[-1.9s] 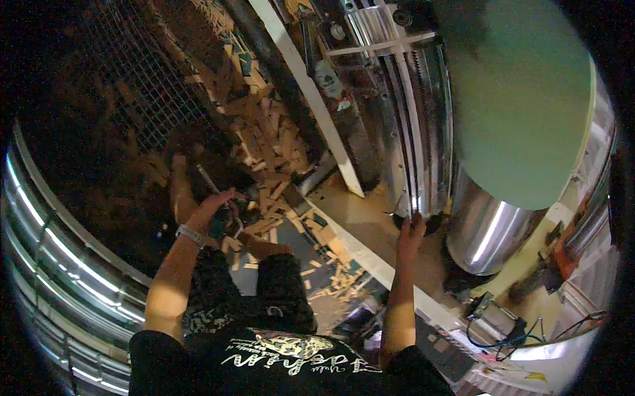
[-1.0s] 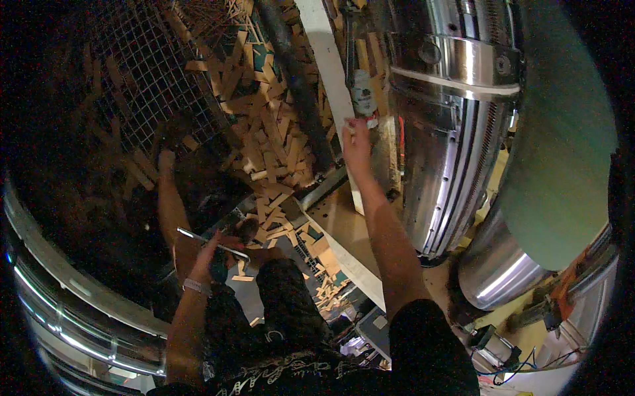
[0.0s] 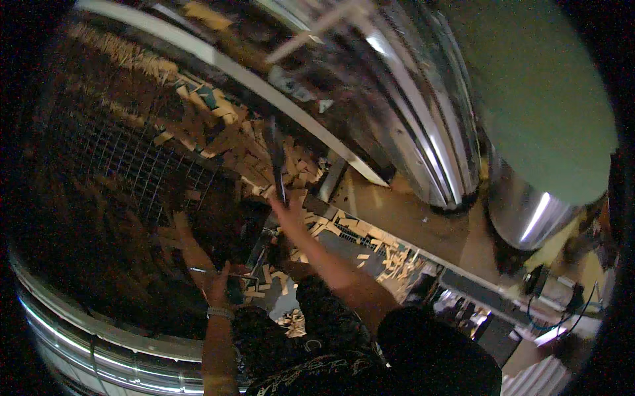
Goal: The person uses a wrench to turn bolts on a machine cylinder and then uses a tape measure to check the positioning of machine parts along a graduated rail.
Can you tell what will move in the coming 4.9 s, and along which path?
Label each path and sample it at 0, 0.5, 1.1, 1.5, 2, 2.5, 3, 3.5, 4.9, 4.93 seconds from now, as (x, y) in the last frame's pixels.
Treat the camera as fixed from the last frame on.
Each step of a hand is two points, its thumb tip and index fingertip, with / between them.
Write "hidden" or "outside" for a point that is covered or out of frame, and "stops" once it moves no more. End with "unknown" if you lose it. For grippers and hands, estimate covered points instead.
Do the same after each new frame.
black adjustable wrench: (277, 161) (392, 253) (410, 210) (411, 219) (449, 250) (440, 245) (438, 236) (436, 247) (400, 202) (399, 208)
silver L-shaped hex key: (218, 272) (253, 269) (255, 264) (273, 271) (247, 268) (224, 245) (207, 228) (228, 242) (250, 251) (252, 248)
green tape measure: (234, 290) (258, 287) (260, 283) (280, 289) (256, 294) (234, 276) (215, 261) (235, 265) (259, 284) (260, 281)
left hand: (224, 261)/(239, 269) (263, 260)/(269, 273) (261, 258)/(267, 265) (286, 265)/(278, 262) (261, 262)/(270, 279) (229, 233)/(233, 244) (207, 217)/(217, 230) (224, 223)/(234, 232) (263, 256)/(260, 263) (262, 255)/(261, 264)
right hand: (270, 196)/(274, 200) (376, 253)/(372, 261) (397, 204)/(393, 206) (397, 215)/(390, 215) (440, 246)/(436, 247) (436, 238)/(431, 242) (429, 237)/(429, 242) (431, 241)/(425, 246) (404, 202)/(394, 192) (403, 205)/(398, 195)

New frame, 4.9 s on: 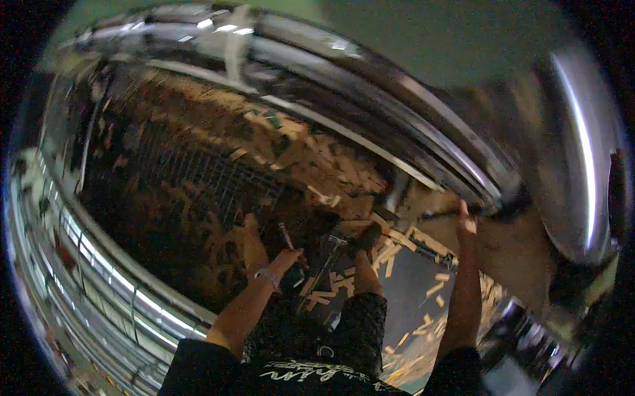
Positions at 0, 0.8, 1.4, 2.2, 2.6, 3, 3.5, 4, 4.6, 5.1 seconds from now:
black adjustable wrench: (451, 212) (462, 226) (451, 229) (456, 230) (436, 228) (448, 254) (457, 243) (478, 263) (500, 261) (491, 263)
silver L-shaped hex key: (291, 246) (282, 242) (283, 252) (291, 251) (296, 255) (283, 248) (271, 252) (284, 246) (263, 245) (279, 231)
green tape measure: (294, 276) (291, 264) (290, 273) (298, 273) (301, 277) (287, 269) (277, 272) (289, 272) (271, 271) (288, 258)
left hand: (298, 253)/(298, 261) (291, 240)/(298, 248) (291, 249)/(298, 254) (299, 248)/(306, 255) (301, 253)/(306, 258) (294, 251)/(293, 257) (284, 253)/(270, 237) (292, 246)/(287, 247) (275, 244)/(243, 227) (294, 236)/(290, 233)
right hand: (461, 209)/(454, 198) (482, 219)/(475, 224) (465, 225)/(458, 238) (453, 226)/(451, 235) (437, 225)/(430, 234) (442, 257)/(434, 273) (443, 241)/(442, 254) (486, 252)/(477, 258) (508, 255)/(510, 263) (505, 249)/(492, 257)

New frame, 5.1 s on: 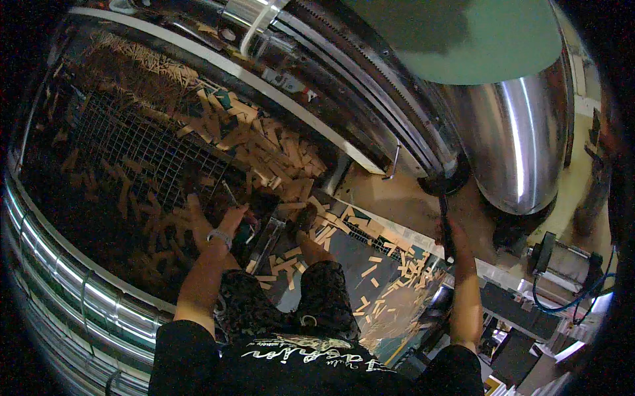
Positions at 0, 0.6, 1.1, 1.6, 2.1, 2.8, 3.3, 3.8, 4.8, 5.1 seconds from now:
silver L-shaped hex key: (236, 203) (261, 215) (255, 177) (84, 126) (86, 42) (47, 91) (188, 102) (225, 77) (202, 83) (179, 65)
green tape measure: (244, 232) (269, 240) (249, 217) (71, 179) hidden hidden hidden (110, 6) hidden hidden
left hand: (252, 208)/(245, 207) (272, 226)/(275, 231) (246, 204)/(250, 192) (61, 128)/(76, 121) unknown
right hand: (449, 216)/(438, 224) (362, 238)/(353, 239) (235, 181)/(234, 191) (75, 151)/(85, 145) (74, 48)/(86, 46) (46, 76)/(48, 77) (219, 88)/(209, 92) (244, 62)/(232, 68) (244, 68)/(239, 71) (216, 49)/(210, 54)

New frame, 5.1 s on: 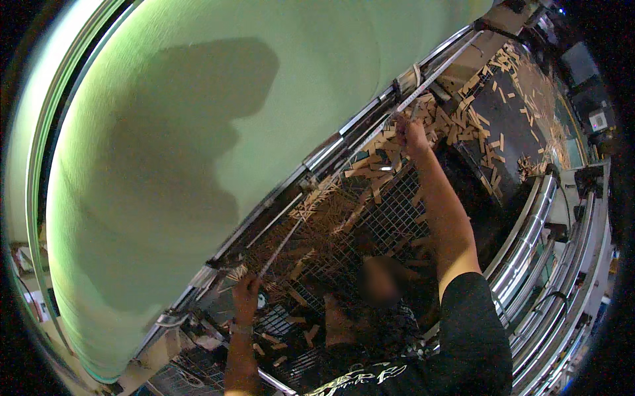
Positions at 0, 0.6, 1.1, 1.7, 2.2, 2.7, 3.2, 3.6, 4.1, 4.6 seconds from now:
silver L-shaped hex key: (397, 148) (379, 170) (381, 174) (383, 201) (342, 293) (311, 292) (300, 299) (303, 295) (295, 294) (295, 285)
green tape measure: (257, 299) (255, 301) (219, 324) (213, 300) (212, 302) (210, 303) (209, 308) (207, 304) stops
left hand: (258, 280)/(257, 279) (253, 280)/(248, 277) (216, 310)/(215, 307) (207, 292)/(204, 286) (203, 285)/(206, 288) (206, 284)/(210, 289) (207, 289)/(208, 294) (203, 286)/(204, 289) (201, 284)/(200, 276) (203, 290)/(200, 281)
right hand: (400, 115)/(402, 121) (369, 141)/(374, 148) (374, 140)/(375, 143) (364, 186)/(367, 190) (329, 288)/(335, 291) (312, 297)/(312, 292) (308, 305)/(304, 304) (317, 302)/(314, 296) (310, 303)/(309, 297) (298, 301)/(307, 303)

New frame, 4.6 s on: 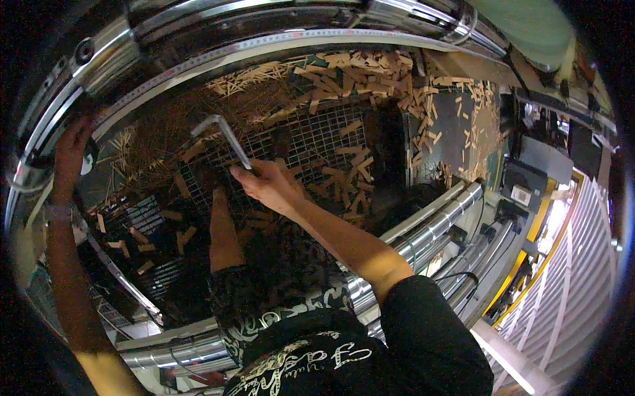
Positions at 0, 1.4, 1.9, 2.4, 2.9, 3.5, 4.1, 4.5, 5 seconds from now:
silver L-shaped hex key: (236, 147) (248, 139) (250, 140) (269, 144) (264, 150) (261, 146) (178, 26) (132, 52) hidden
green tape measure: (86, 158) (79, 174) (74, 170) (84, 154) (84, 153) (82, 158) (86, 159) (89, 158) (83, 159)
left hand: (85, 133)/(87, 118) (76, 150)/(78, 136) (73, 143)/(75, 128) (81, 129)/(81, 119) (87, 121)/(86, 114) (89, 119)/(88, 121) (92, 124)/(91, 118) (94, 122)/(91, 118) (88, 125)/(86, 120)
right hand: (234, 173)/(242, 180) (246, 161)/(254, 170) (250, 164)/(253, 170) (261, 164)/(271, 175) (257, 169)/(268, 177) (255, 163)/(265, 173) (203, 50)/(217, 73) (154, 59)/(165, 53) (142, 15)/(172, 10)

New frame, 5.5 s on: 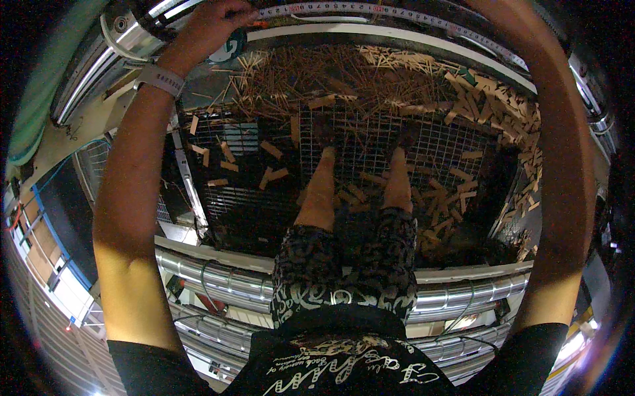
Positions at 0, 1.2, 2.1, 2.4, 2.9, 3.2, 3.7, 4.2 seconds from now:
silver L-shaped hex key: hidden hidden hidden hidden (338, 2) (308, 1) (292, 1) (287, 0)
left hand: (244, 16)/(241, 8) (244, 14)/(242, 7) (248, 10)/(246, 8) (260, 7)/(255, 10) (252, 9)/(252, 1) (253, 13)/(252, 8) (253, 15)/(251, 10) (245, 14)/(248, 12)
right hand: outside outside outside/(409, 9) outside/(379, 6) (335, 22)/(329, 18) (300, 19)/(298, 34) (287, 17)/(281, 36) (281, 17)/(276, 35)

